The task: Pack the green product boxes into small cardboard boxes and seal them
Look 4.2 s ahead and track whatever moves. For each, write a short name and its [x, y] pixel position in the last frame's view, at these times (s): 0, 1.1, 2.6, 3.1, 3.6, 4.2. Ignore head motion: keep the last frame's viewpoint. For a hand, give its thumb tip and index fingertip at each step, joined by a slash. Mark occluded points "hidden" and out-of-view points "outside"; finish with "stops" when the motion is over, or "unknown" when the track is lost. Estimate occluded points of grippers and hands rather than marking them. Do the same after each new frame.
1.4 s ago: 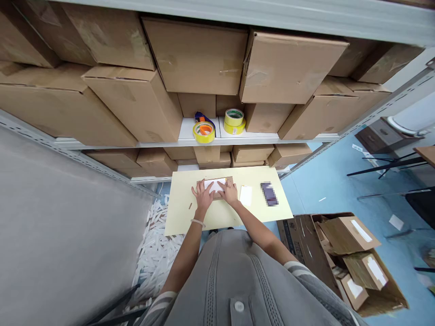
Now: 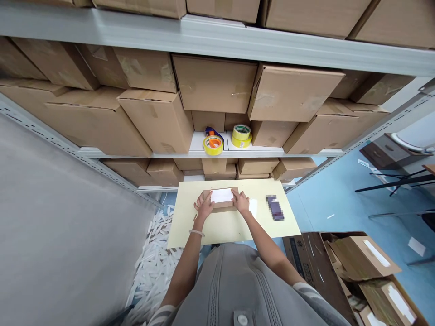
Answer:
left hand: [213, 203]/[211, 193] outside unknown
right hand: [233, 200]/[232, 190] [184, 235]/[181, 215] outside outside outside outside

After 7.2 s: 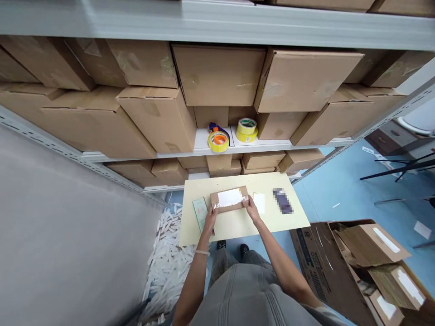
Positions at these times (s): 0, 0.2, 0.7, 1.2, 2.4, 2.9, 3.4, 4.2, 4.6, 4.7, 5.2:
small brown cardboard box with white label: [230, 199] [235, 205] [274, 242] [304, 309] [396, 303] stops
right hand: [243, 200]/[248, 196] [256, 208]/[257, 200] [334, 272]/[321, 247] outside unknown

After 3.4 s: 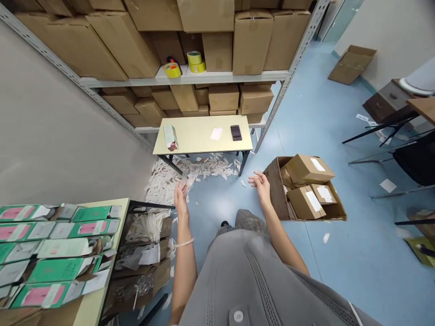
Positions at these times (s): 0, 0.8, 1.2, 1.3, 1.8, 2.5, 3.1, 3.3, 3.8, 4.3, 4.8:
green and white product box: [170, 137] [170, 137] [170, 137] [170, 137] [170, 136] [183, 128] [196, 114] [196, 114] [193, 116] [196, 126] [196, 131]
left hand: [179, 188]/[179, 182] [163, 154]/[164, 155] [168, 143]/[168, 146] [167, 140]/[166, 143] [178, 138]/[166, 137] [185, 126]/[184, 129] [194, 119]/[193, 114] [192, 120]/[191, 113] [190, 119]/[190, 114] [182, 114]/[189, 115] [194, 125]/[192, 122]
right hand: [256, 177]/[255, 173] [219, 132]/[219, 133] [205, 132]/[204, 133] [203, 131]/[202, 131] [198, 126]/[197, 126] [194, 124]/[195, 125] [191, 108]/[196, 107] [190, 110]/[195, 108] [186, 116]/[192, 111] [201, 121]/[199, 125] unknown

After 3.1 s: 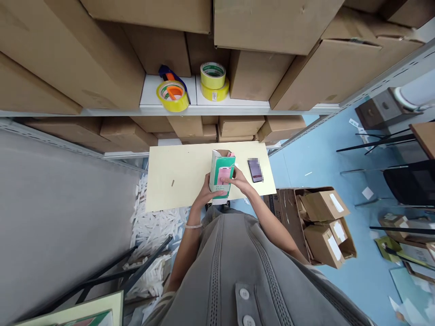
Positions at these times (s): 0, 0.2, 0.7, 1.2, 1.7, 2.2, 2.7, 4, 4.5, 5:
green and white product box: [222, 175] [221, 175] [215, 178] [216, 186] [214, 188] [212, 186] [211, 187] [208, 188] [207, 189] [197, 180]
pink bottle with silver lid and strap: hidden hidden hidden [215, 183] [213, 182] [211, 182] [210, 181] [208, 180] [207, 178] [201, 164]
left hand: [224, 192]/[216, 173] [222, 195]/[214, 174] [216, 190]/[210, 172] [204, 187]/[208, 174] [214, 183]/[209, 175] [209, 182]/[205, 175] [208, 187]/[206, 179] [215, 190]/[203, 172] [216, 192]/[204, 173] [202, 178]/[191, 166]
right hand: [222, 179]/[223, 168] [220, 185]/[223, 171] [213, 190]/[217, 172] [223, 174]/[220, 180] unknown

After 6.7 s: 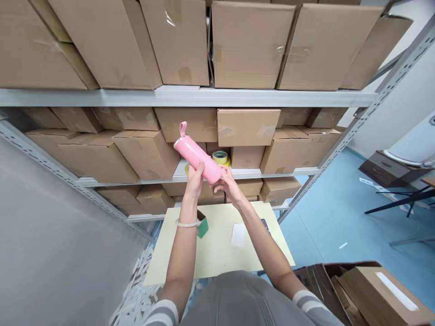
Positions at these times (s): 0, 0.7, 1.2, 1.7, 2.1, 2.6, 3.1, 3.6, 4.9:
green and white product box: [201, 225] [201, 225] [201, 225] [201, 225] [201, 225] [201, 225] [201, 225] [201, 225] [189, 226]
pink bottle with silver lid and strap: [199, 160] [201, 155] [221, 172] [228, 186] [242, 190] [245, 190] [229, 189] [229, 194] [197, 207]
left hand: [201, 160]/[203, 154] [201, 162]/[210, 151] [212, 174]/[222, 169] [232, 194]/[229, 179] [240, 201]/[239, 181] [236, 204]/[227, 176] [228, 199]/[219, 177] [212, 196]/[219, 190] [197, 227]/[191, 214]
right hand: [219, 171]/[216, 169] [226, 168]/[208, 178] [234, 183]/[221, 189] [231, 194]/[222, 203] [244, 189]/[239, 190] [241, 191]/[233, 187] [244, 186]/[234, 188] [221, 198]/[231, 184] [195, 211]/[199, 202]

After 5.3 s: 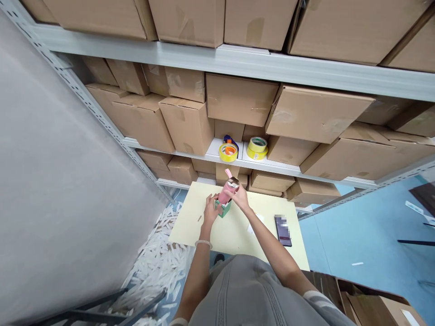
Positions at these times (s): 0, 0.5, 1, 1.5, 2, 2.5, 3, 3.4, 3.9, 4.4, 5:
pink bottle with silver lid and strap: [228, 191] [233, 192] [224, 200] [222, 203] [223, 205] [223, 204] [223, 205] [224, 204] [226, 205] [223, 204] hidden
left hand: [219, 205]/[219, 198] [218, 201]/[220, 203] [220, 211]/[218, 202] [220, 212]/[219, 203] [219, 208]/[218, 204] [218, 209]/[219, 204] [212, 212]/[217, 202] [221, 206]/[223, 202] [224, 203]/[229, 203] [222, 202]/[213, 197] [227, 206]/[220, 197]
right hand: [227, 193]/[232, 185] [237, 190]/[239, 186] [223, 203]/[225, 192] [227, 207]/[225, 200] [230, 206]/[231, 200] [230, 205]/[228, 202] [232, 211]/[227, 203] [228, 208]/[226, 207] [229, 205]/[229, 204] [229, 206]/[226, 198] [228, 208]/[227, 197]

